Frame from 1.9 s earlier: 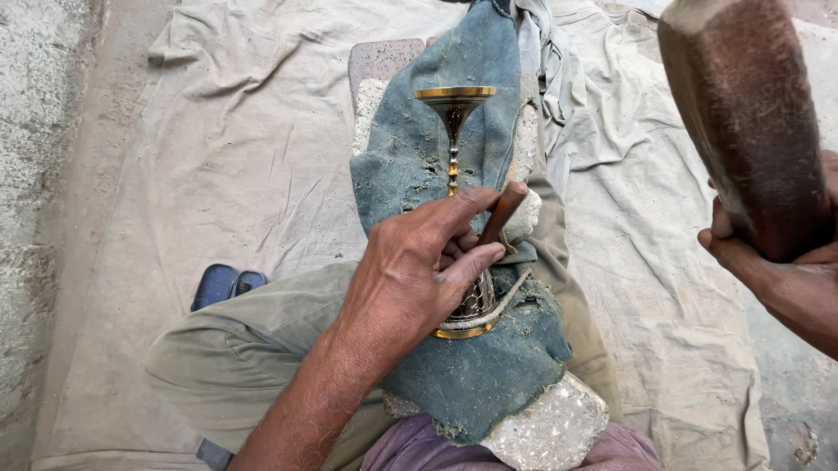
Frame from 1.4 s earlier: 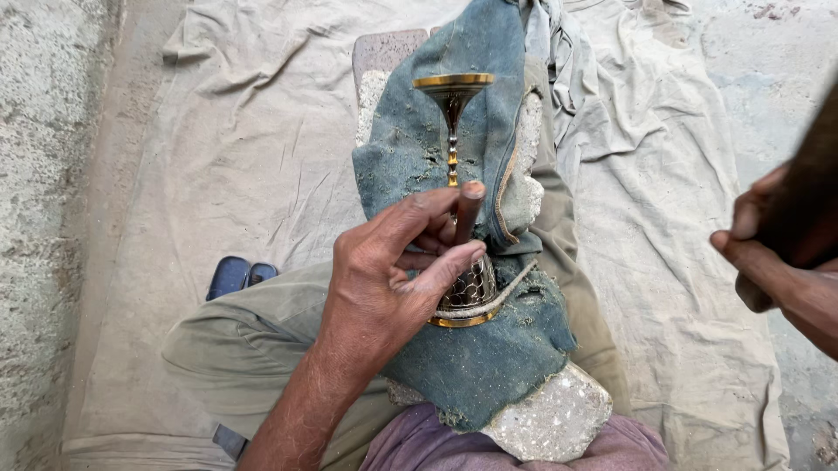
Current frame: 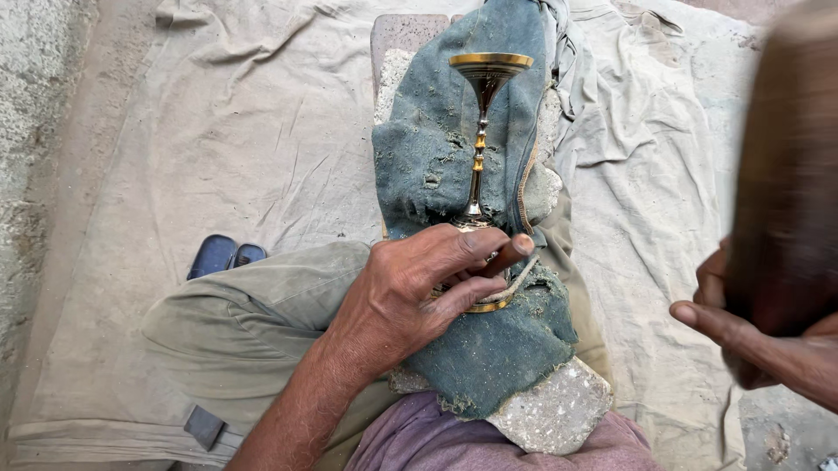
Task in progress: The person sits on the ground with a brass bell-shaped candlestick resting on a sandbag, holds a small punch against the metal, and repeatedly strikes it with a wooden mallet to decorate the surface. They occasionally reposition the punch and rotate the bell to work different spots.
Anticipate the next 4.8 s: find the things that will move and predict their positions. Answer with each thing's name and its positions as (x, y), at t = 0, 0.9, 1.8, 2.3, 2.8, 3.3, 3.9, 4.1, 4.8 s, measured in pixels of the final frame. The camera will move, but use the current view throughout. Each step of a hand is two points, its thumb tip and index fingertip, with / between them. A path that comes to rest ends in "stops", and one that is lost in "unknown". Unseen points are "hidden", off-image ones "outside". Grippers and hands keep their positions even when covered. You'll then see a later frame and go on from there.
dark wooden mallet stick: (790, 209) (736, 273) (821, 250) (690, 273) (777, 182) (697, 169) (685, 200) (698, 187) (731, 146)
small brown engraving punch: (504, 259) (516, 262) (516, 256) (471, 232) (485, 216) (486, 219) (495, 219) stops
left hand: (499, 289)/(503, 236) (504, 290)/(515, 240) (502, 286)/(517, 235) (481, 266)/(473, 204) (490, 254)/(483, 193) (493, 258)/(484, 196) (497, 262)/(494, 200) (500, 261)/(493, 199) (499, 256)/(494, 193)
right hand: (674, 306)/(703, 272) (692, 335)/(728, 298) (677, 325)/(701, 301) (646, 328)/(654, 288) (673, 282)/(696, 229) (685, 258)/(683, 192) (680, 256)/(682, 177) (690, 251)/(679, 193) (682, 260)/(678, 202)

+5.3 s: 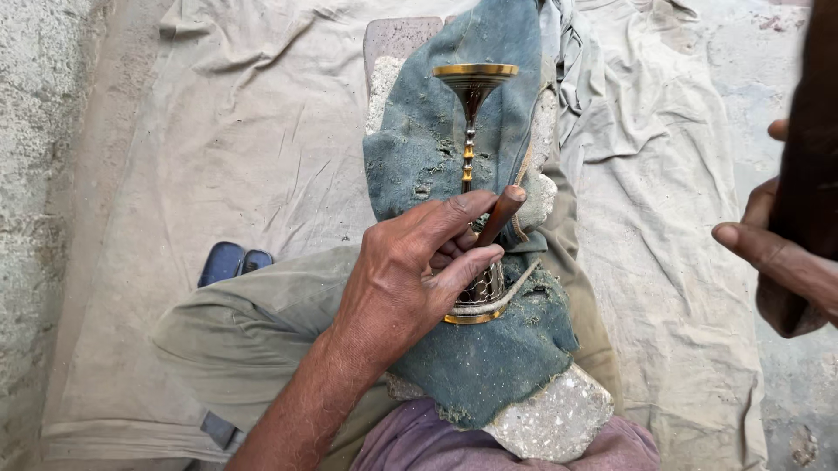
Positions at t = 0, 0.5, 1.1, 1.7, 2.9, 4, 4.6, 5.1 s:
dark wooden mallet stick: (809, 177) (766, 146) (803, 150) (671, 212) (674, 206) (827, 263) (746, 104) (793, 124)
small brown engraving punch: (498, 220) (500, 220) (500, 214) (498, 219) (494, 222) (486, 213) (492, 204) (491, 204)
right hand: (697, 253)/(717, 203) (700, 259)/(698, 184) (703, 250)/(712, 170) (700, 251)/(721, 213) (702, 245)/(706, 206) (774, 203)/(817, 90) (698, 234)/(717, 191) (705, 223)/(719, 169)

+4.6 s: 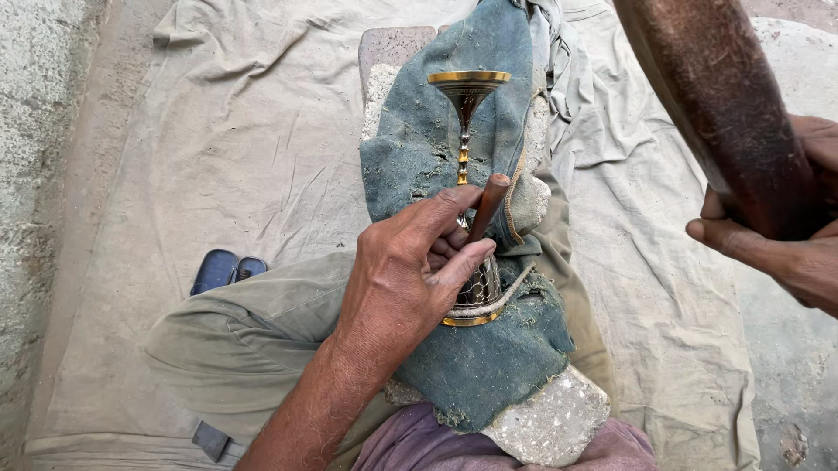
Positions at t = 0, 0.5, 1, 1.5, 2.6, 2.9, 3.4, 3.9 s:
dark wooden mallet stick: (727, 111) (771, 131) (665, 176) (799, 124) (765, 109) (788, 125) (659, 175) (764, 109)
right hand: (685, 237)/(702, 195) (691, 226)/(703, 174) (699, 226)/(694, 161) (704, 203)/(754, 108) (696, 221)/(712, 175) (700, 226)/(719, 179) (690, 238)/(687, 171) (702, 225)/(695, 163)

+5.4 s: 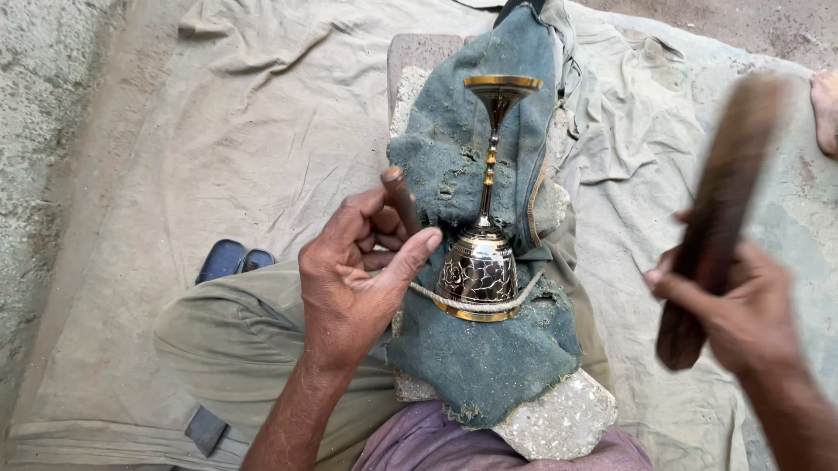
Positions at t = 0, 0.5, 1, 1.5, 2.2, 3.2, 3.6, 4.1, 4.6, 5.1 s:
dark wooden mallet stick: (717, 222) (563, 315) (546, 287) (536, 282) (544, 290) (720, 257) (782, 118) (736, 143) (689, 169) (685, 76)
small brown engraving punch: (403, 203) (424, 174) (564, 37) outside (631, 11) (490, 217) (496, 216) (505, 210) (462, 225) (450, 243)
brass bell-shaped candlestick: (486, 205) (486, 205) (500, 263) (484, 220) (489, 209) (514, 197) stops
left hand: (433, 239)/(405, 197) (447, 203)/(443, 179) (540, 72)/(535, 48) (463, 9)/(456, 3) (596, 42)/outside (499, 256)/(497, 195) (507, 255)/(492, 199) (513, 250)/(499, 190) (478, 259)/(464, 206) (457, 281)/(454, 244)
right hand: (657, 281)/(679, 234) (576, 344)/(582, 307) (545, 324)/(550, 291) (539, 324)/(540, 294) (542, 324)/(547, 294) (672, 321)/(687, 262) (731, 226)/(757, 189) (749, 224)/(767, 182) (663, 255)/(685, 209) (619, 152)/(642, 79)

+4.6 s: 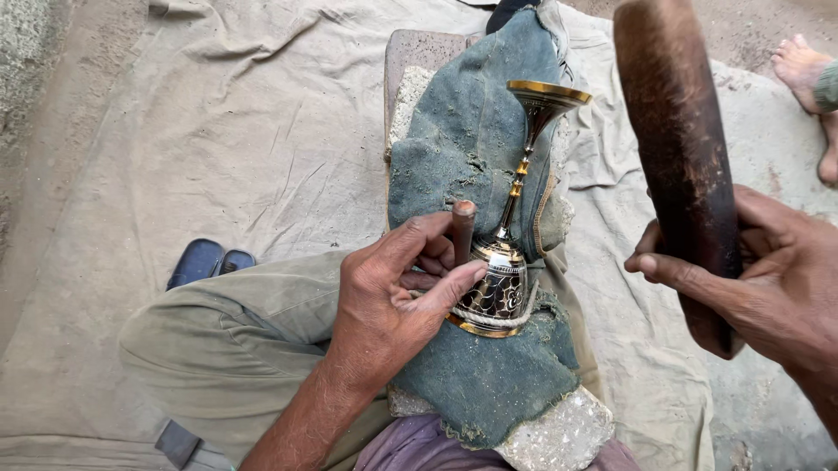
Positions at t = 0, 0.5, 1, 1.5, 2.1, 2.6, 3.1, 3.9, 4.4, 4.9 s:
dark wooden mallet stick: (683, 183) (694, 93) (554, 64) (499, 110) (645, 241) (661, 185) (623, 182) (641, 173) (705, 156) (612, 228)
small brown engraving punch: (462, 234) (448, 252) (487, 344) (465, 324) (461, 253) (472, 236) (478, 241) (486, 237) (493, 238) (497, 242)
left hand: (478, 270)/(465, 215) (455, 291)/(453, 253) (454, 362)/(470, 321) (450, 337)/(464, 309) (471, 281)/(466, 226) (486, 271)/(475, 210) (490, 275)/(478, 219) (494, 274)/(484, 214) (496, 274)/(489, 212) (499, 277)/(497, 216)
right hand: (655, 267)/(677, 221) (622, 165)/(650, 93) (517, 117)/(567, 68) (548, 126)/(575, 88) (620, 309)/(627, 261) (660, 255)/(669, 216) (676, 238)/(659, 190) (673, 242)/(657, 201) (686, 253)/(657, 196) (677, 261)/(666, 219)

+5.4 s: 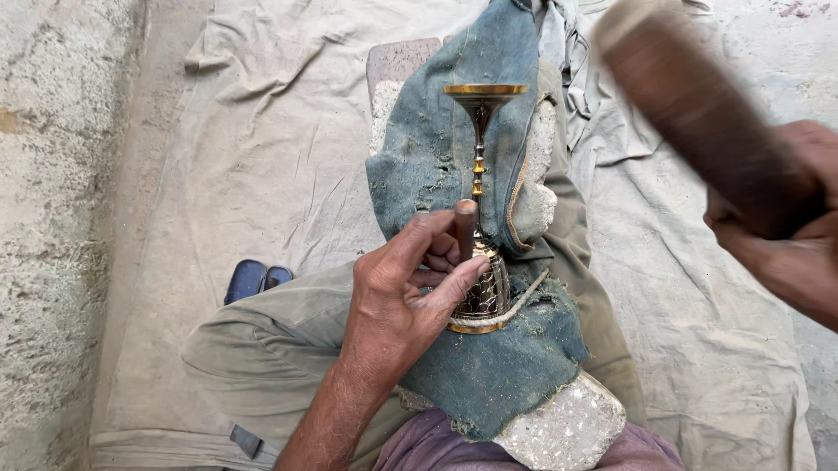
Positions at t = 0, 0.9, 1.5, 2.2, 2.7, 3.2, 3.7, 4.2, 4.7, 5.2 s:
dark wooden mallet stick: (714, 131) (591, 184) (719, 124) (755, 105) (709, 136) (800, 86) (788, 82) (766, 85) (756, 97) outside
small brown engraving punch: (465, 232) (490, 238) (492, 235) (493, 233) (498, 232) (496, 228) (495, 230) (498, 227) (500, 236) (482, 241)
left hand: (482, 267)/(468, 216) (498, 275)/(486, 220) (500, 275)/(488, 217) (501, 274)/(489, 213) (504, 274)/(492, 216) (504, 270)/(492, 212) (503, 269)/(493, 207) (506, 269)/(494, 208) (506, 273)/(495, 217) (499, 270)/(486, 215)
right hand: (712, 223)/(711, 176) (664, 223)/(646, 169) (713, 227)/(692, 179) (721, 215)/(725, 172) (740, 221)/(712, 182) (731, 205)/(724, 152) (724, 215)/(707, 175) (752, 201)/(736, 151) (764, 210)/(730, 162) (753, 213)/(769, 169)

